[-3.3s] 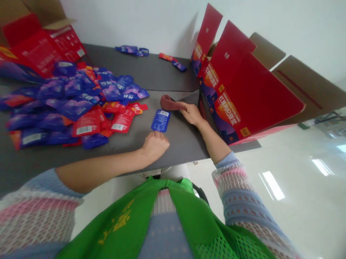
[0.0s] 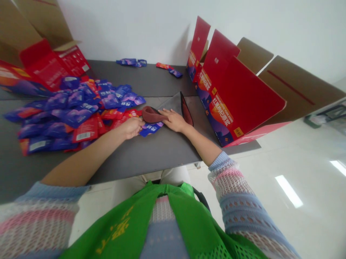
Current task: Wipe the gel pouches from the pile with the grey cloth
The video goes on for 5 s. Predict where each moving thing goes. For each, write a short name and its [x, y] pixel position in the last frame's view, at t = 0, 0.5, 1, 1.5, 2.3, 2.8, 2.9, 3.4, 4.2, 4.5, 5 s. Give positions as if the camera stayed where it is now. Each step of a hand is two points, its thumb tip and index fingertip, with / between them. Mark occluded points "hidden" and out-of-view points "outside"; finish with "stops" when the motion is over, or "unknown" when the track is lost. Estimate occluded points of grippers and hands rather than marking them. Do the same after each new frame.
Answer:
grey cloth with reddish-brown underside: [170, 111] [163, 116] [162, 120] [184, 107] [161, 115] [173, 107] [171, 106] [175, 110] [179, 110] [181, 109] [177, 117]
blue gel pouch: [151, 128] [145, 134] [141, 137] [151, 127] [154, 125] [157, 123] [156, 123] [161, 125] [80, 96] [79, 97] [77, 99]
left hand: [148, 125]/[151, 122] [146, 113]/[151, 117] [146, 123]/[150, 122] [151, 130]/[151, 123] [154, 128]/[154, 130] [157, 130]/[158, 136] [157, 130]/[159, 136] [158, 131]/[162, 132] [84, 103]/[84, 103] unknown
right hand: [162, 120]/[156, 113] [153, 130]/[147, 119] [159, 131]/[148, 126] [176, 114]/[171, 109] [156, 127]/[150, 121] [173, 106]/[168, 106] [173, 106]/[166, 106] [168, 119]/[163, 111] unknown

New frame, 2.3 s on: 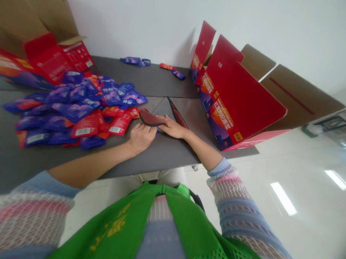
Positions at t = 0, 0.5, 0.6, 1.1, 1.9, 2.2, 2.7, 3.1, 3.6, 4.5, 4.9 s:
grey cloth with reddish-brown underside: [162, 115] [175, 108] [173, 106] [177, 111] [181, 111] [182, 111] [178, 118] [169, 114] stops
blue gel pouch: [155, 125] [157, 123] [156, 122] [162, 125] [82, 91] [81, 92] [79, 93] stops
left hand: [154, 128]/[155, 129] [158, 130]/[158, 136] [158, 130]/[159, 136] [159, 131]/[162, 132] [86, 98]/[86, 98] unknown
right hand: [156, 127]/[150, 120] [175, 107]/[169, 106] [175, 107]/[168, 107] [169, 119]/[164, 112] unknown

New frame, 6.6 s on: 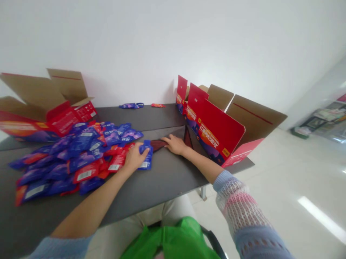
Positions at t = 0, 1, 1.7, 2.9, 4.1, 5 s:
grey cloth with reddish-brown underside: [172, 142] [160, 153] [166, 149] [161, 146] [166, 141] [171, 136]
blue gel pouch: [145, 155] [147, 166] [146, 157] [148, 157] [151, 154] [153, 149]
left hand: [147, 149]/[144, 145] [145, 173]/[142, 171] [148, 174]/[153, 161] [149, 165]/[151, 162] [150, 164]/[151, 158] [150, 164]/[151, 159]
right hand: [164, 147]/[161, 140] [146, 162]/[143, 154] [163, 145]/[154, 138] [154, 149]/[153, 138] [160, 148]/[152, 141] [169, 130]/[164, 126]

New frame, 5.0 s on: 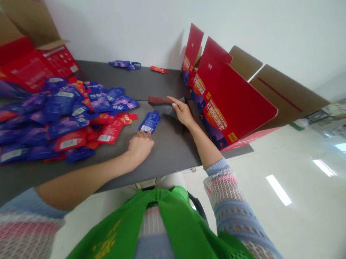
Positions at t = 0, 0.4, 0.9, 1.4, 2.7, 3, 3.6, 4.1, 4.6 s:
grey cloth with reddish-brown underside: [172, 109] [160, 118] [170, 107] [157, 116] [168, 110] [156, 113] [161, 111] [157, 108] [160, 111]
blue gel pouch: [150, 122] [150, 122] [150, 123] [148, 130] [150, 124] [147, 128] [148, 127] [149, 124] [148, 127]
right hand: [171, 103]/[166, 96] [148, 132]/[143, 121] [169, 103]/[164, 98] [153, 125]/[144, 119] [164, 116]/[158, 110] [161, 114]/[154, 105] [157, 121]/[150, 115] [161, 114]/[156, 108] [156, 122]/[150, 116]

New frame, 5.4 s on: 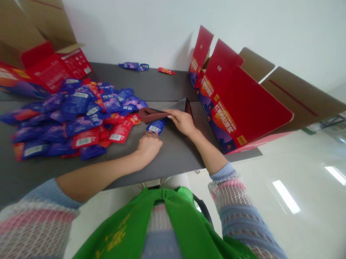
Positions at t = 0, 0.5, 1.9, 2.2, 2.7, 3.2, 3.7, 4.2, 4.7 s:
grey cloth with reddish-brown underside: [169, 112] [175, 112] [163, 125] [169, 119] [177, 106] [165, 122] [165, 124] [186, 119] [176, 121]
left hand: [153, 139]/[154, 134] [153, 139]/[153, 138] [151, 123]/[157, 120] [152, 127]/[157, 123] [152, 128]/[157, 124] [152, 128]/[158, 123] [153, 125]/[158, 121] [153, 127]/[158, 123] [154, 128]/[159, 123]
right hand: [168, 117]/[163, 110] [167, 119]/[159, 115] [155, 130]/[151, 114] [158, 123]/[154, 115] [179, 106]/[175, 102] [158, 125]/[151, 123] [165, 129]/[157, 129] [190, 111]/[182, 110] [171, 120]/[163, 114]

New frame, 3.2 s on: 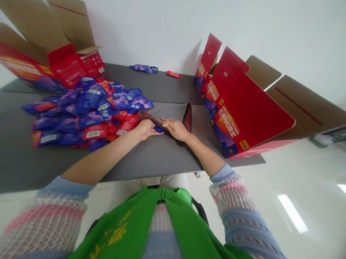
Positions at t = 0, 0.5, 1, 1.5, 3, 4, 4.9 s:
grey cloth with reddish-brown underside: [169, 122] [169, 124] [189, 120] [180, 122] [187, 118] [186, 118] [167, 123]
blue gel pouch: [159, 129] [159, 131] [165, 124] [162, 127] [164, 127] [165, 125] [158, 129]
left hand: [156, 127]/[163, 123] [157, 124]/[162, 121] [157, 127]/[163, 122] [158, 127]/[163, 122] [157, 127]/[162, 122] [158, 124]/[160, 122] [154, 123]/[155, 119]
right hand: [162, 125]/[156, 122] [168, 129]/[161, 128] [194, 114]/[186, 112] [175, 121]/[168, 114] [183, 121]/[177, 114] [178, 117]/[176, 112] [163, 124]/[159, 124]

